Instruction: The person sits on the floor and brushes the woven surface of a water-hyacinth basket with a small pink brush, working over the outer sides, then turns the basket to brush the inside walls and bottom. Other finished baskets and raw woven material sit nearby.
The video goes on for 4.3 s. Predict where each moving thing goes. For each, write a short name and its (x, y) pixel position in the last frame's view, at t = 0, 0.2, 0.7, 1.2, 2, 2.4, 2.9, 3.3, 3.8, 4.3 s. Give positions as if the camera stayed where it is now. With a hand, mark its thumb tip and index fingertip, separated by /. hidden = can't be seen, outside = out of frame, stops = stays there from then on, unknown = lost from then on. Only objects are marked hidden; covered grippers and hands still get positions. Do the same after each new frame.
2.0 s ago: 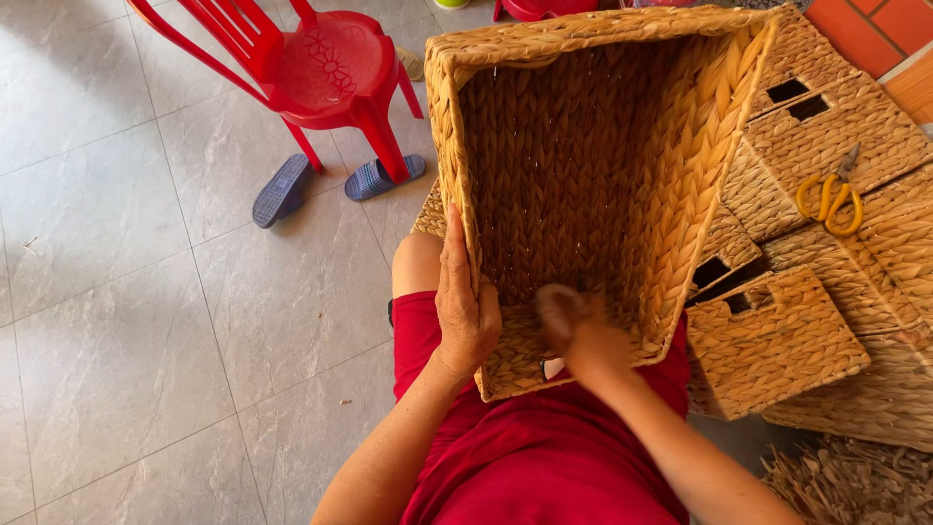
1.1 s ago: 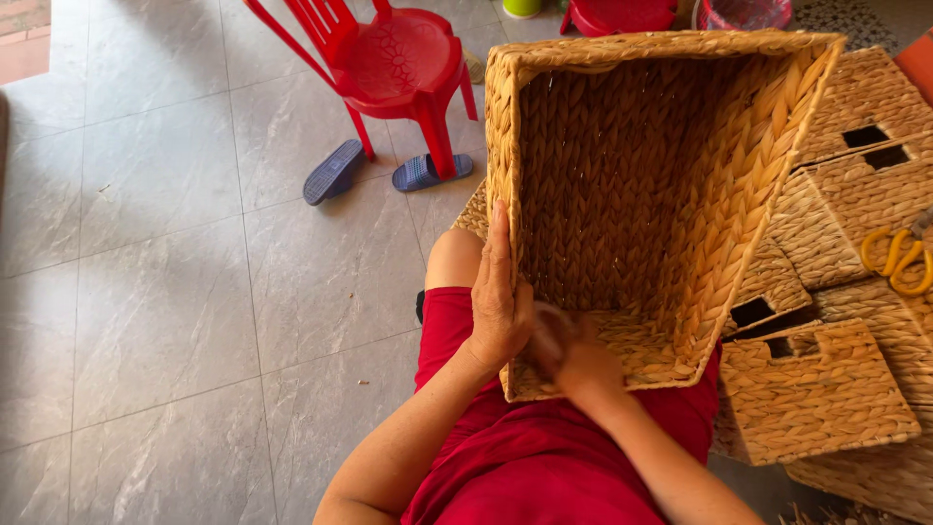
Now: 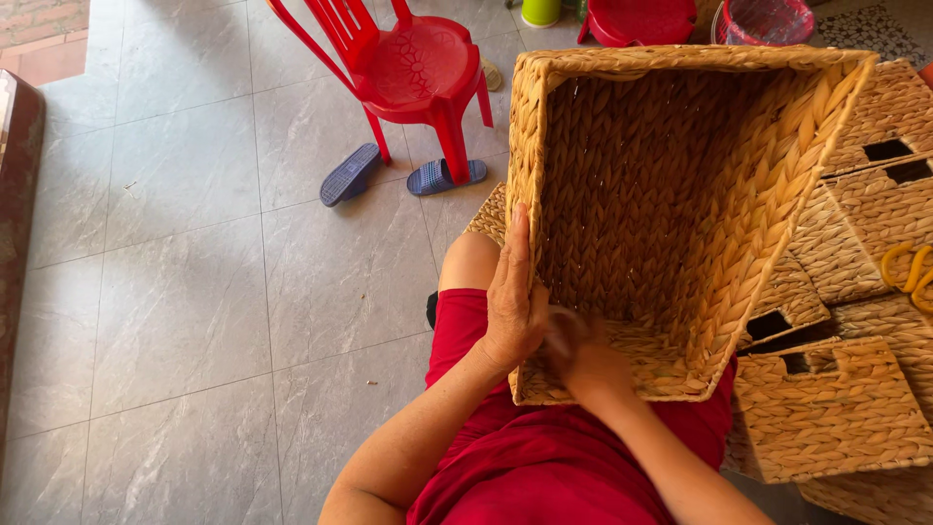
rectangular woven water-hyacinth basket: (668, 216) (661, 212) (667, 214) (671, 214) (670, 215) (670, 211) (668, 210) (676, 206) (661, 204) (606, 267)
small pink oval brush: (563, 332) (558, 330) (545, 343) (617, 331) (560, 336) (641, 328) (575, 335) (651, 326) (600, 336) (596, 317)
left hand: (526, 285)/(517, 212) (525, 285)/(514, 213) (529, 280)/(519, 210) (532, 283)/(527, 213) (529, 284)/(519, 214) (529, 286)/(517, 216) (528, 284)/(518, 214) (534, 320)/(525, 262) (558, 251)/(602, 189) (545, 234)/(624, 222)
right hand: (550, 348)/(566, 310) (553, 348)/(560, 308) (534, 352)/(549, 311) (603, 347)/(620, 314) (549, 353)/(565, 314) (625, 350)/(641, 312) (578, 356)/(581, 313) (631, 346)/(651, 311) (612, 346)/(613, 313) (590, 336)/(601, 298)

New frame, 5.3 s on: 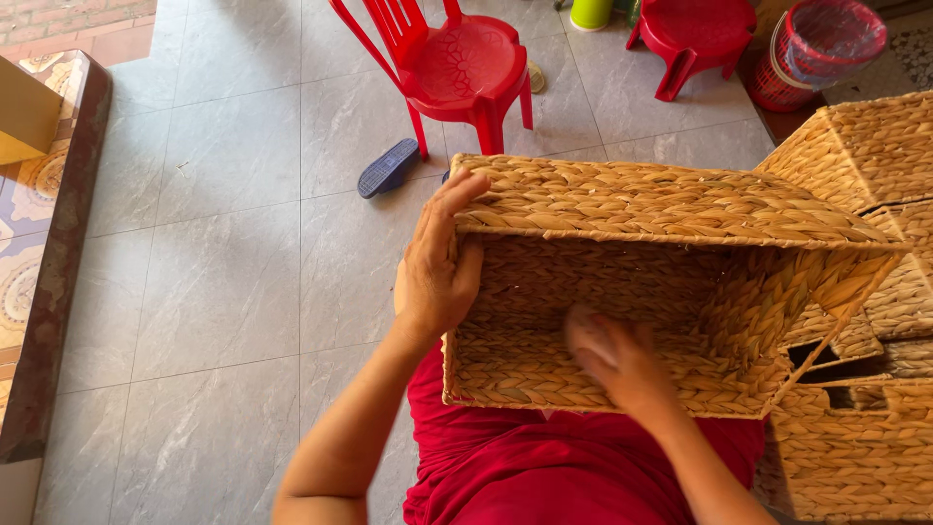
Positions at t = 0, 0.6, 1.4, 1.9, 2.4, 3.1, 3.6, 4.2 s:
small pink oval brush: (592, 337) (696, 342) (697, 339) (513, 336) (604, 340) (669, 341) (576, 341) (494, 351)
left hand: (465, 241)/(479, 175) (471, 245)/(482, 201) (470, 248)/(477, 205) (460, 249)/(470, 208) (463, 251)/(471, 207) (466, 248)/(473, 202) (459, 251)/(465, 204) (455, 256)/(464, 201)
right hand: (574, 354)/(583, 317) (677, 357)/(699, 322) (666, 352)/(690, 318) (507, 364)/(504, 325) (587, 360)/(604, 324) (648, 360)/(671, 326) (560, 359)/(550, 329) (488, 387)/(494, 342)

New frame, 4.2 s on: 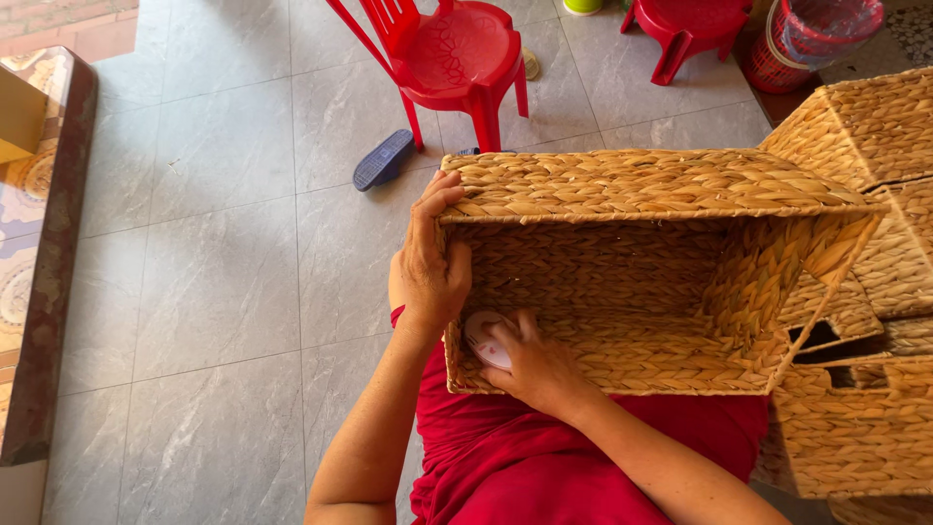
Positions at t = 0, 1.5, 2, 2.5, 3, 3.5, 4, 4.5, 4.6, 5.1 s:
small pink oval brush: (491, 338) (511, 335) (691, 324) (496, 317) (619, 326) (602, 319) (523, 331) (691, 321) (670, 320) (532, 319)
right hand: (487, 374)/(492, 330) (501, 357)/(510, 321) (673, 339)/(690, 301) (497, 345)/(504, 307) (606, 344)/(625, 314) (596, 340)/(604, 305) (513, 353)/(525, 317) (670, 338)/(691, 303) (656, 336)/(677, 303) (526, 343)/(512, 313)

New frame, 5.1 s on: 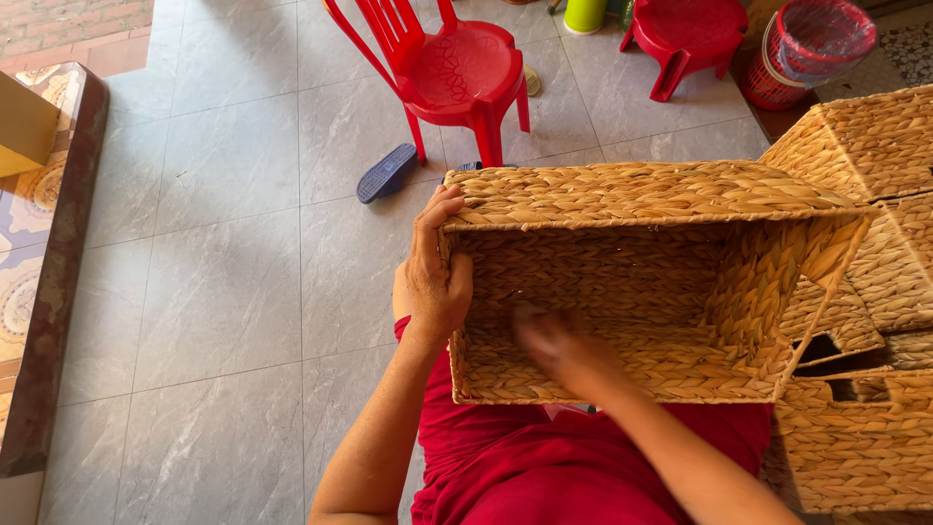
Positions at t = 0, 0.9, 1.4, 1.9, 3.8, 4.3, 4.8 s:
small pink oval brush: (535, 331) (553, 345) (555, 342) (633, 332) stops
left hand: (451, 260)/(457, 202) (448, 262)/(455, 200) (448, 262)/(455, 200) (455, 254)/(439, 193) unknown
right hand: (529, 355)/(515, 325) (555, 368)/(554, 335) (545, 373)/(549, 334) (617, 349)/(633, 313) (622, 349)/(639, 318) stops

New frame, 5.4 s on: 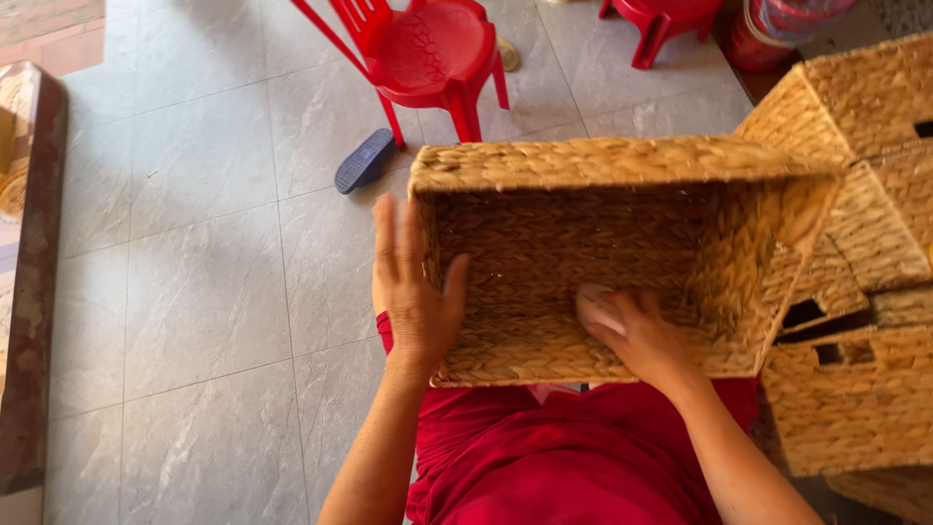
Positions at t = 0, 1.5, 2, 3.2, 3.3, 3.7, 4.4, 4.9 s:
rectangular woven water-hyacinth basket: (612, 260) (537, 287) (524, 272) (551, 244) (534, 219) (602, 204) (636, 218) (695, 203)
small pink oval brush: (601, 311) (669, 329) (536, 345) (636, 310) (627, 302) (621, 317) (638, 337) (601, 339)
left hand: (455, 251)/(410, 200) (397, 304)/(374, 262) (396, 303)/(368, 257) (432, 244)/(410, 167) (448, 216)/(458, 120) (587, 111)/(685, 54) (516, 225)/(481, 155) (553, 268)/(547, 199)
right hand: (591, 327)/(605, 294) (647, 357)/(646, 333) (532, 373)/(528, 347) (630, 336)/(643, 295) (625, 334)/(636, 291) (611, 348)/(625, 307) (628, 355)/(643, 320) (596, 356)/(611, 317)

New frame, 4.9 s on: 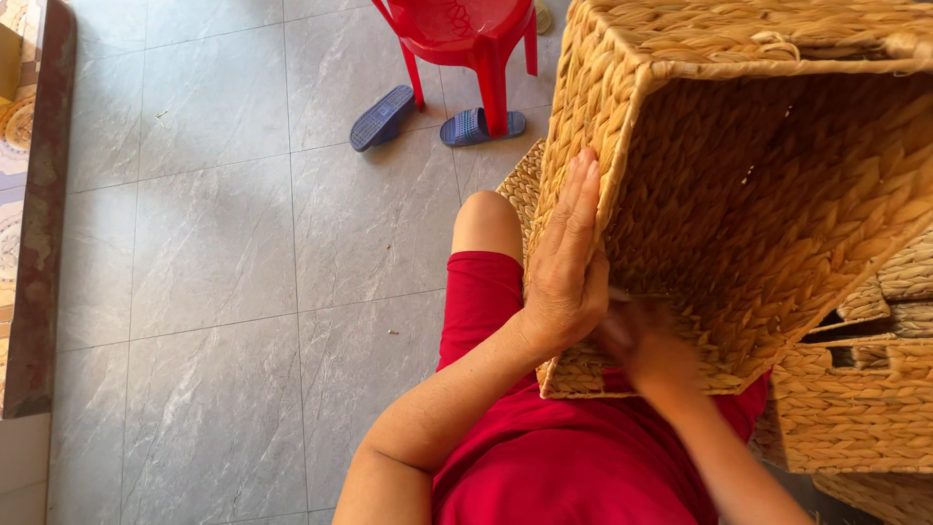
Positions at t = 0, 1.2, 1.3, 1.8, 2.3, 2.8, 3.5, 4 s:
rectangular woven water-hyacinth basket: (729, 190) (714, 197) (716, 195) (714, 194) (713, 200) (715, 201) (708, 201) (706, 204)
small pink oval brush: (612, 321) (592, 324) (629, 315) (585, 321) (569, 337) (607, 322) (573, 334) (608, 324)
left hand: (579, 242)/(586, 167) (570, 232)/(566, 156) (569, 230)/(565, 156) (566, 232)/(560, 154) (568, 229)/(562, 153) (573, 227)/(563, 152) (565, 230)/(556, 155) (565, 230)/(554, 155)
right hand: (606, 337)/(625, 300) (587, 342)/(604, 304) (624, 335)/(642, 303) (584, 340)/(603, 300) (562, 347)/(578, 309) (598, 344)/(622, 309) (565, 350)/(581, 308) (601, 346)/(625, 310)

